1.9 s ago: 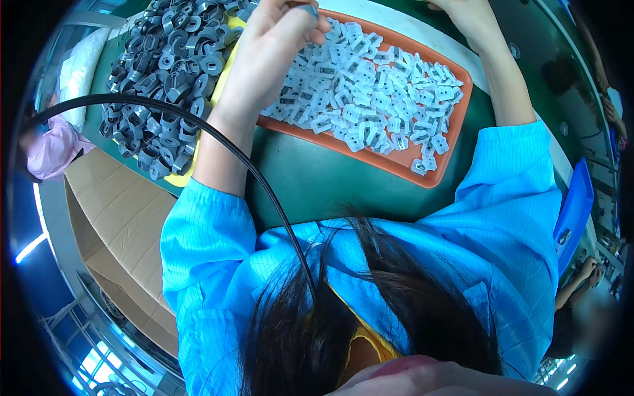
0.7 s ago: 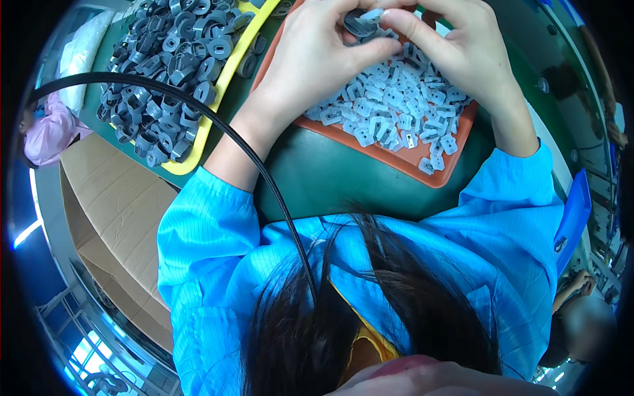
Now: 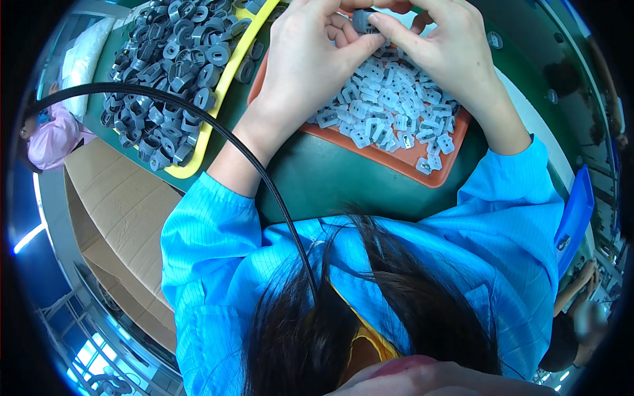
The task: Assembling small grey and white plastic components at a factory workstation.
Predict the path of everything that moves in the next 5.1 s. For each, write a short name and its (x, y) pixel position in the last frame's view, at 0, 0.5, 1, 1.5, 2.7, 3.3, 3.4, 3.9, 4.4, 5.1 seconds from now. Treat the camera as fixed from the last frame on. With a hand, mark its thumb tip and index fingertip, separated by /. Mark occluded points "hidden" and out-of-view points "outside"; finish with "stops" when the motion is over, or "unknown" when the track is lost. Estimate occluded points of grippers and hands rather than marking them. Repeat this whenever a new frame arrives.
grey plastic housing: (365, 21) (392, 39) (410, 27) (434, 2) (511, 57) stops
grey plastic housing: hidden hidden hidden hidden (328, 5) (360, 13) (364, 15) (368, 12) (402, 34) outside
left hand: (374, 43)/(368, 12) (387, 57)/(404, 16) (385, 55)/(420, 11) outside (362, 26)/outside (372, 34)/outside (371, 32)/outside (376, 29)/outside (344, 49)/(337, 16) (295, 13)/outside
right hand: (377, 23)/(382, 14) (393, 40)/(383, 32) (404, 39)/(381, 15) (430, 0)/outside (395, 40)/(390, 30) (382, 6)/(380, 7) (378, 14)/(377, 11) (379, 11)/(387, 9) (341, 29)/(338, 24) (348, 11)/outside

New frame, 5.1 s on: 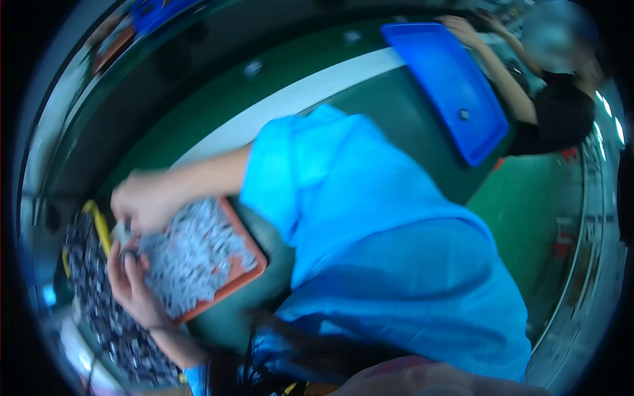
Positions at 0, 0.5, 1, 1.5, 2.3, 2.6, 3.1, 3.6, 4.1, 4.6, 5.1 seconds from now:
grey plastic housing: (122, 233) (142, 162) (129, 182) (129, 182) (129, 182) (129, 182) (129, 182) (129, 182) (129, 182) hidden hidden
grey plastic housing: (130, 256) (107, 288) (112, 288) (113, 289) (121, 288) (135, 278) (129, 229) (163, 199) stops
white plastic insert: hidden hidden hidden hidden hidden hidden hidden hidden hidden (149, 234) (133, 222)
left hand: (127, 254)/(117, 238) (129, 243)/(122, 224) (150, 236)/(130, 218) (151, 233)/(128, 218) (154, 227)/(131, 228) (170, 236)/(148, 222) (134, 227)/(119, 215) (86, 224)/(83, 220) (124, 234)/(126, 223) (140, 239)/(120, 223) (144, 231)/(121, 228)
right hand: (138, 225)/(131, 218) (155, 148)/(154, 141) (177, 206)/(169, 207) (141, 220)/(140, 214) (138, 222)/(136, 215) (156, 227)/(154, 224) (154, 186)/(150, 181) (154, 197)/(149, 190) (170, 227)/(159, 222) (151, 231)/(150, 227) (135, 222)/(138, 218)

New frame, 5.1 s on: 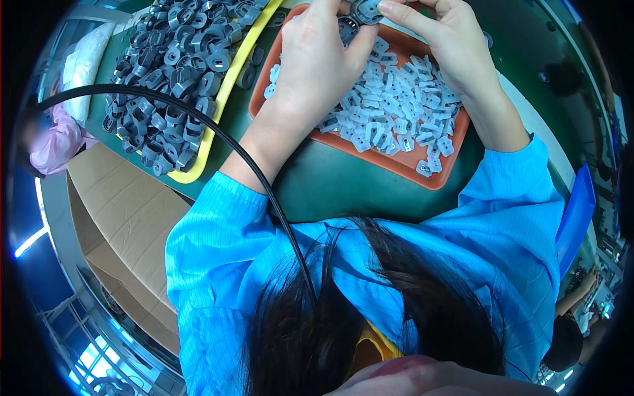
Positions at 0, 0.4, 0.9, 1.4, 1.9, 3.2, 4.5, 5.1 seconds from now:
grey plastic housing: (367, 11) (372, 24) (374, 23) hidden hidden (531, 80) stops
grey plastic housing: (346, 29) (353, 35) (349, 10) (342, 9) (344, 15) (383, 37) hidden hidden
grey plastic housing: hidden hidden hidden hidden hidden hidden (354, 3) (368, 16)
grey plastic housing: hidden hidden hidden hidden hidden hidden (335, 23) (352, 32)
left hand: (364, 27)/outside (368, 37)/(369, 8) (340, 7)/outside (337, 5)/outside (358, 33)/outside (384, 59)/(388, 24) outside (362, 39)/(350, 5)
right hand: (374, 12)/(376, 15) (372, 13)/(371, 18) (371, 32)/(367, 20) outside (380, 60)/(380, 47) (385, 40)/(377, 37) (390, 65)/(404, 60) (381, 15)/(382, 15)

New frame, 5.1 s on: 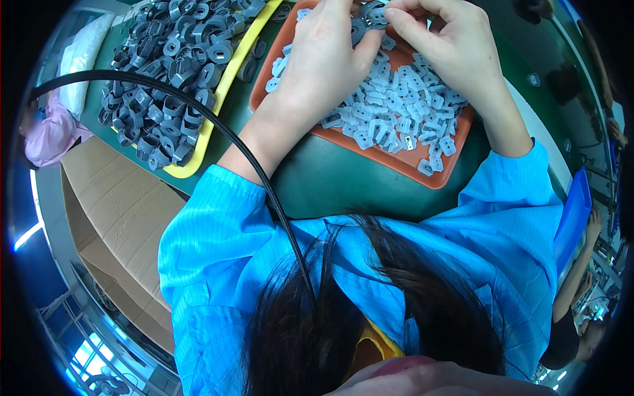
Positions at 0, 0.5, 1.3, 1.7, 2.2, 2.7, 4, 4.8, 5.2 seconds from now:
grey plastic housing: (357, 30) (360, 33) (368, 9) (355, 9) (342, 10) (373, 22) (390, 69) (435, 5) (458, 20)
white plastic insert: hidden hidden hidden hidden (383, 51) (379, 17) hidden hidden hidden
left hand: (366, 36)/(356, 3) (377, 39)/(374, 9) outside outside (358, 29)/(356, 0) (366, 36)/(365, 6) (382, 91)/(404, 54) outside outside
right hand: (388, 14)/(388, 13) (379, 16)/(379, 24) (390, 9)/outside (412, 6)/outside (390, 53)/(393, 45) (384, 22)/(392, 16) (394, 76)/(384, 63) (430, 2)/outside (401, 10)/(402, 4)

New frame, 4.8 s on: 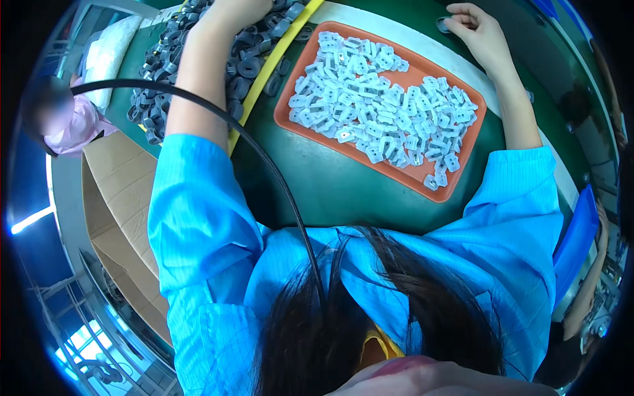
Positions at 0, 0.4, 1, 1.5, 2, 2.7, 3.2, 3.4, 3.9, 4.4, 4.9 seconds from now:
grey plastic housing: (445, 25) (464, 40) (515, 96) (515, 96) (515, 96) (515, 96) (515, 96) (515, 96) (515, 96) hidden hidden
grey plastic housing: hidden hidden (357, 24) (385, 37) (399, 44) (415, 29) hidden hidden hidden hidden hidden
grey plastic housing: hidden hidden (337, 37) (365, 50) (371, 53) (369, 29) (355, 24) (352, 30) (383, 44) (395, 54) (396, 71)
left hand: outside (299, 5)/outside (361, 42)/(353, 14) (378, 51)/(371, 27) (390, 56)/(388, 30) (348, 8)/(358, 4) (338, 15)/(355, 3) (343, 19)/(356, 4) (381, 57)/(385, 26) (394, 63)/(402, 29) (395, 86)/(414, 55)
right hand: (441, 22)/(443, 13) (411, 32)/(412, 27) (375, 64)/(391, 61) (390, 37)/(394, 41) (395, 41)/(392, 43) (414, 25)/(415, 22) (401, 53)/(409, 47) (392, 65)/(399, 57) (388, 44)/(393, 46) (396, 45)/(385, 39) (401, 69)/(395, 61)

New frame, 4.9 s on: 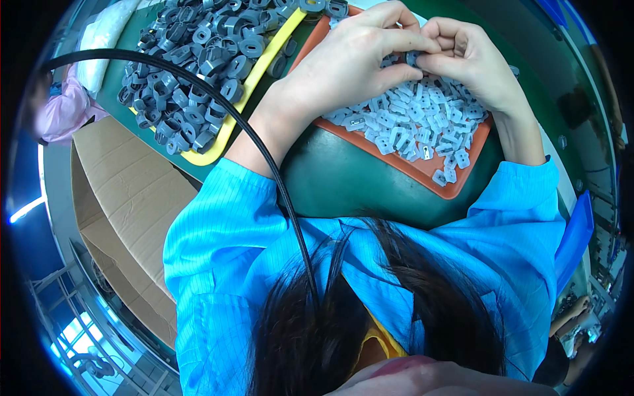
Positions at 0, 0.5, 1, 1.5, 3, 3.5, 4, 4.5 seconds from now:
grey plastic housing: (415, 58) (450, 19) (468, 28) (490, 41) hidden hidden hidden hidden
grey plastic housing: hidden hidden hidden (389, 50) (400, 17) (410, 34) (408, 41) (418, 35)
grey plastic housing: hidden hidden hidden (361, 47) (374, 27) (378, 32) (377, 31) (377, 39)
left hand: (411, 74)/(434, 45) outside outside (361, 38)/(366, 22) (380, 30)/(385, 4) (385, 42)/(392, 21) (394, 43)/(403, 23) (382, 36)/(393, 26)
right hand: (417, 58)/(412, 49) (453, 16)/(455, 13) (434, 46)/(425, 34) (423, 58)/(436, 58) (406, 11)/(407, 9) (407, 34)/(397, 37) (403, 45)/(401, 40) (410, 25)/(404, 20)

